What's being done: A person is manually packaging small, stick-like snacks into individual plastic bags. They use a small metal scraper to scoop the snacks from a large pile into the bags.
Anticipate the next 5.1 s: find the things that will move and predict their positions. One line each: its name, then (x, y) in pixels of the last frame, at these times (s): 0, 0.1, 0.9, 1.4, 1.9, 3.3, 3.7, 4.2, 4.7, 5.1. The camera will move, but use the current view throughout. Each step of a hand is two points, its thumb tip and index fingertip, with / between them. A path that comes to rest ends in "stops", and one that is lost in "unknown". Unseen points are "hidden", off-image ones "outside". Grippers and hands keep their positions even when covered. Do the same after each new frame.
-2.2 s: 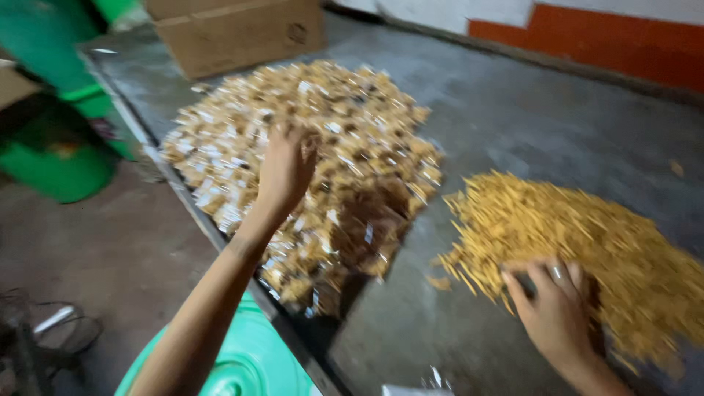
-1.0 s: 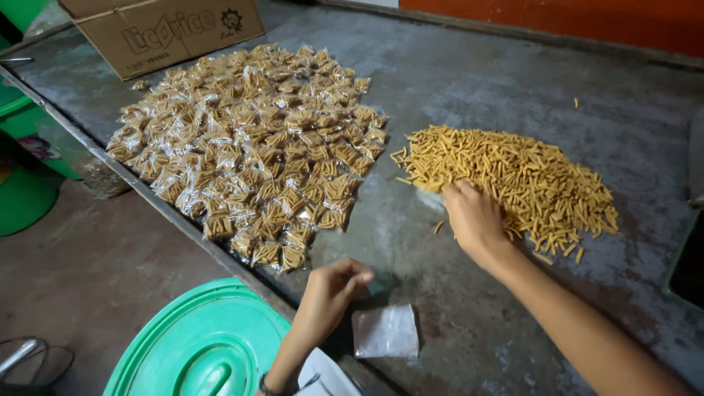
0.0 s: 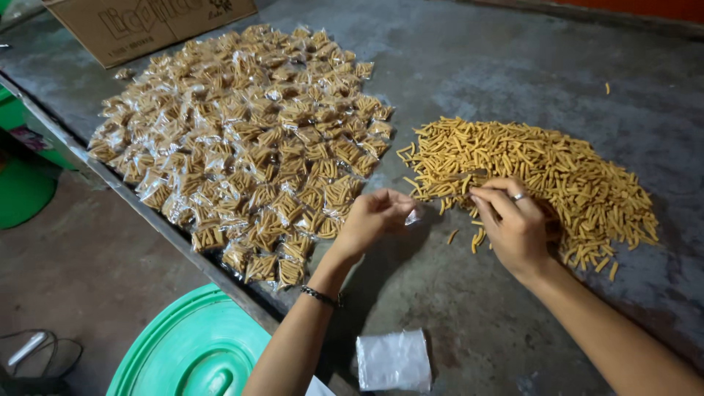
small metal scoop: (466, 180) (466, 180) (464, 183) (461, 185) (461, 184) (464, 183) (440, 205) (442, 210) (442, 209) (477, 167)
small clear plastic bag: (411, 213) (411, 213) (409, 214) (415, 219) (410, 210) (416, 213) (421, 222) (427, 239) (428, 235) (429, 226)
left hand: (412, 208)/(412, 203) (410, 202)/(413, 203) (410, 205)/(413, 207) (420, 227)/(414, 199) (417, 209)/(409, 215) (412, 204)/(419, 212) (423, 220)/(424, 221) (433, 248)/(437, 231) (441, 249)/(441, 232) (435, 240)/(436, 240)
right hand: (476, 193)/(472, 193) (475, 194)/(471, 194) (470, 196)/(465, 195) (471, 196)/(465, 196) (470, 197)/(466, 196) (471, 196)/(468, 192) (450, 215)/(446, 216) (458, 205)/(453, 209) (454, 220)/(448, 222) (500, 172)/(502, 160)

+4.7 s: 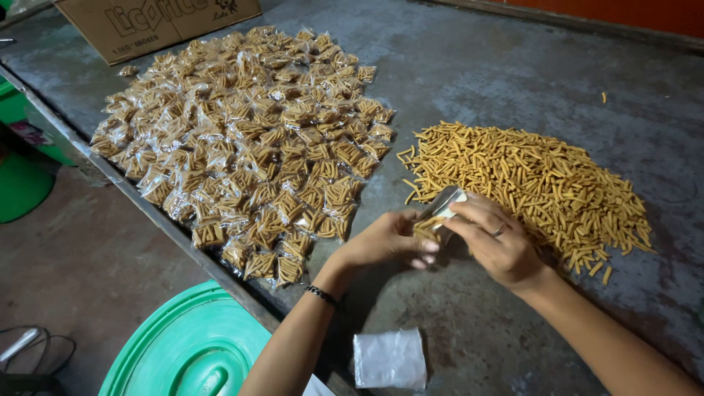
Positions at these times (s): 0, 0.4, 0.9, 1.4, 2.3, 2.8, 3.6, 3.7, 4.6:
small metal scoop: (442, 208) (476, 169) (468, 216) hidden hidden hidden (467, 202) (467, 202) (482, 209)
small clear plastic bag: (427, 235) (428, 226) (421, 222) (442, 251) (441, 206) (445, 220) (217, 81) hidden hidden
left hand: (440, 249)/(440, 234) (434, 240)/(435, 240) (433, 237)/(433, 230) (450, 266)/(455, 252) (433, 220)/(426, 217) (440, 223)/(438, 214) (229, 80)/(224, 85) (288, 152)/(292, 156) (420, 214)/(413, 224)
right hand: (453, 221)/(447, 222) (499, 175)/(501, 163) (479, 221)/(489, 218) (438, 233)/(438, 228) (448, 216)/(458, 219) (462, 210)/(463, 221) (440, 232)/(431, 252) (448, 231)/(460, 234) (474, 216)/(476, 214)

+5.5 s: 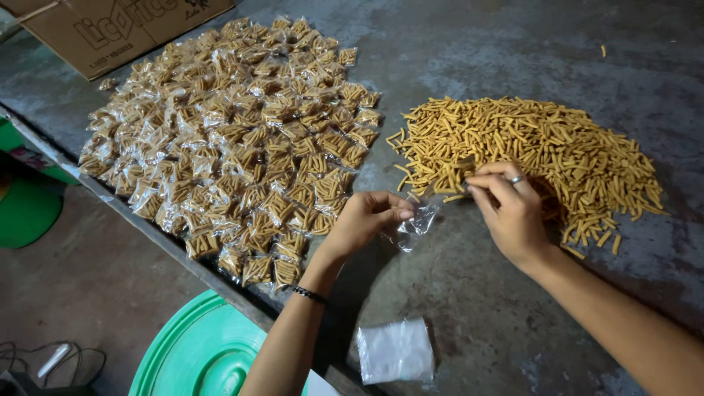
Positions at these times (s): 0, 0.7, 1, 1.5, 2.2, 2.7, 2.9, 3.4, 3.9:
small metal scoop: (462, 178) (428, 212) (434, 193) (463, 164) (446, 166) stops
small clear plastic bag: (414, 223) (421, 227) (426, 226) (431, 219) (382, 188) (417, 210) (424, 215) (426, 219) (409, 202)
left hand: (412, 216)/(410, 210) (418, 220)/(421, 213) (426, 235)/(432, 215) (430, 226)/(434, 211) (387, 188)/(384, 178) (421, 218)/(421, 191) (422, 221)/(430, 202) (427, 225)/(434, 210) (421, 213)/(421, 202)
right hand: (470, 183)/(468, 180) (444, 213)/(431, 209) (461, 195)/(448, 194) (466, 184)/(458, 174) (420, 230)/(413, 224) (430, 182)/(429, 179) (435, 190)/(427, 193) (421, 203)/(422, 175) (465, 210)/(469, 210)

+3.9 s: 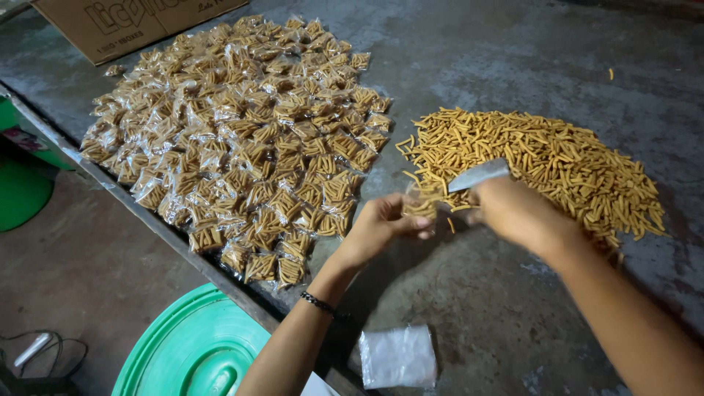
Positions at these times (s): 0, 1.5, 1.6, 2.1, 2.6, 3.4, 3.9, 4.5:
small clear plastic bag: (419, 209) (434, 223) (429, 214) (417, 207) (431, 210) (434, 228) (421, 184) (421, 190)
left hand: (431, 221)/(430, 210) (445, 234)/(444, 211) (445, 229)/(442, 209) (428, 219)/(422, 198) (440, 228)/(438, 207) (433, 213)/(429, 202) (412, 191)/(406, 203) (421, 198)/(406, 175)
right hand: (473, 221)/(476, 221) (434, 204)/(433, 201) (449, 185)/(452, 197) (444, 217)/(442, 209) (448, 183)/(445, 175) (429, 204)/(437, 210) (427, 187)/(437, 195) (421, 192)/(422, 173)

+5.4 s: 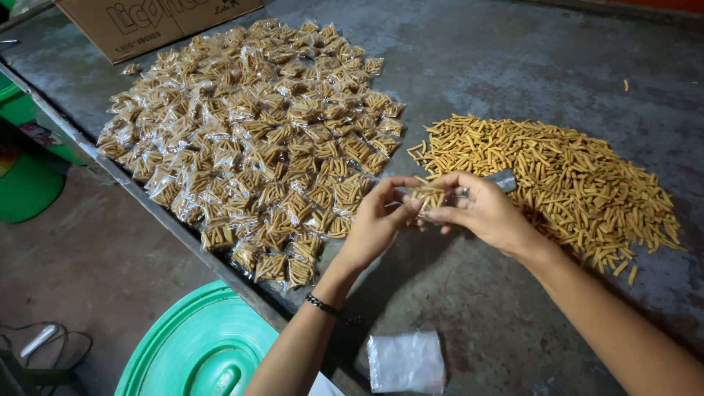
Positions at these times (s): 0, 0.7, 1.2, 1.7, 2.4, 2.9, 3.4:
small metal scoop: (495, 183) (495, 183) (495, 183) (481, 181) (488, 187) (467, 201) (465, 193)
small clear plastic bag: (430, 200) (407, 178) (200, 102) hidden hidden hidden hidden
small clear plastic bag: hidden hidden hidden (421, 346) (422, 214) (426, 232) (427, 213)
left hand: (421, 203)/(420, 180) (397, 175)/(396, 175) (263, 107)/(238, 128) (415, 338)/(408, 334) (416, 208)/(415, 211) (430, 217)/(428, 222) (423, 209)/(421, 224)
right hand: (428, 214)/(428, 187) (436, 207)/(423, 207) (418, 220)/(410, 221) (500, 184)/(496, 183) (484, 190)/(488, 190) (483, 207)/(481, 199) (486, 200)/(488, 192)

